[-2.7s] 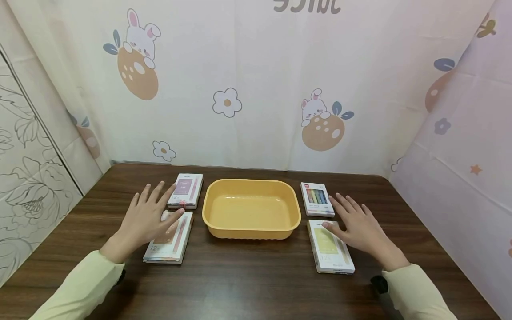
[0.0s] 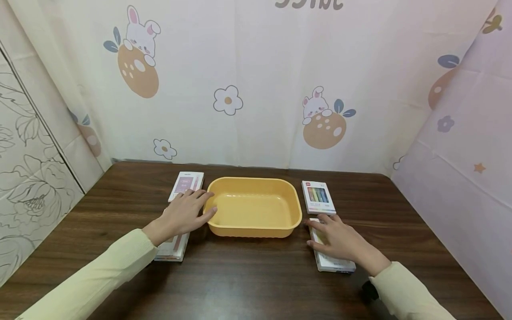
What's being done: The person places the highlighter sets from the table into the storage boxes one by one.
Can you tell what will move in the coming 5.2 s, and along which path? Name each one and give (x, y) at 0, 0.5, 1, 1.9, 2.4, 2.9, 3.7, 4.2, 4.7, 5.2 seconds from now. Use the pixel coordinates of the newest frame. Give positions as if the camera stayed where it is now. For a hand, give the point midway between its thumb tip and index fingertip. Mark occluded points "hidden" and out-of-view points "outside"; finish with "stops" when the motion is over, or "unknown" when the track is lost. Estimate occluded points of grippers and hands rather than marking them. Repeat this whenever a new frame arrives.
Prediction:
white highlighter box with yellow label: (332, 245) (332, 245) (332, 243) (329, 218) (316, 205) (299, 198) (280, 195) (277, 200) (277, 203) (275, 207)
right hand: (315, 234) (316, 232) (316, 232) (316, 206) (301, 195) (284, 190) (265, 189) (263, 194) (263, 197) (262, 203)

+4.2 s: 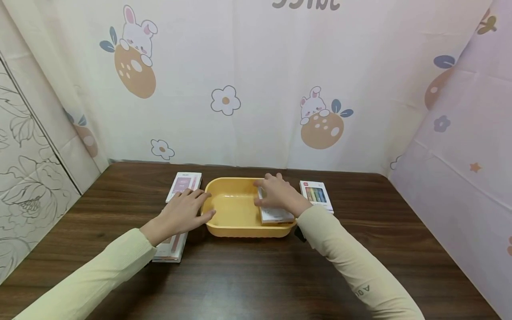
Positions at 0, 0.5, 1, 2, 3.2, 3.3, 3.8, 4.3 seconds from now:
white highlighter box with yellow label: (275, 200) (275, 203) (273, 208) stops
right hand: (261, 194) (261, 197) (260, 203) (258, 205) (261, 200) (262, 199) (268, 191) (283, 186)

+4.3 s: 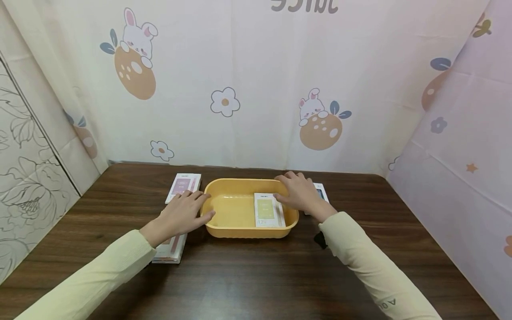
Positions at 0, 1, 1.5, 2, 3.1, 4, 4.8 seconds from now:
white box of multicolored highlighters: (315, 198) (315, 198) (315, 198) (315, 198) (315, 198) (314, 194) (309, 189)
right hand: (282, 187) (312, 186) (315, 191) (313, 193) (311, 193) (311, 189) (307, 183)

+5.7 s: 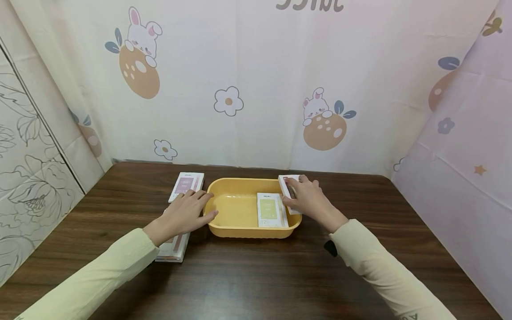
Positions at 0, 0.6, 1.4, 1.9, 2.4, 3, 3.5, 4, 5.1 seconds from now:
white box of multicolored highlighters: (294, 194) (279, 199) (272, 204) stops
right hand: (292, 189) (277, 195) (267, 200) (268, 202) (269, 202) (267, 202) (269, 204) (276, 195) (297, 192)

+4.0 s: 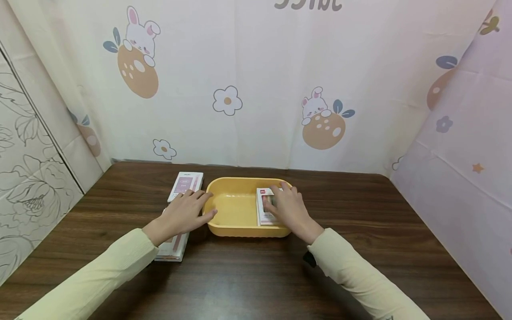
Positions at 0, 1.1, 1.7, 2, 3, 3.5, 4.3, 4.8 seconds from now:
right hand: (275, 194) (296, 191) (300, 193) stops

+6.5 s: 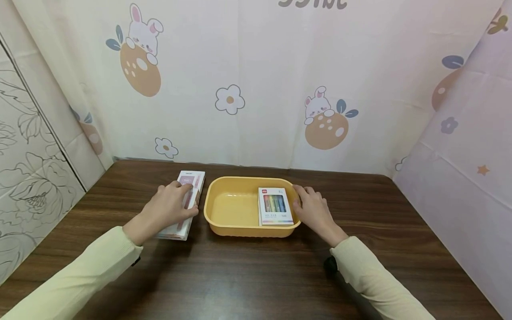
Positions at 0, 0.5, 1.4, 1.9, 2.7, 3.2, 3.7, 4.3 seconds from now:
white highlighter box with brown label: (177, 214) (191, 207) (223, 200) (236, 191) (237, 202) (235, 206) stops
left hand: (200, 200) (214, 197) (245, 189) (256, 181) (258, 191) (255, 197) (254, 200) (254, 202)

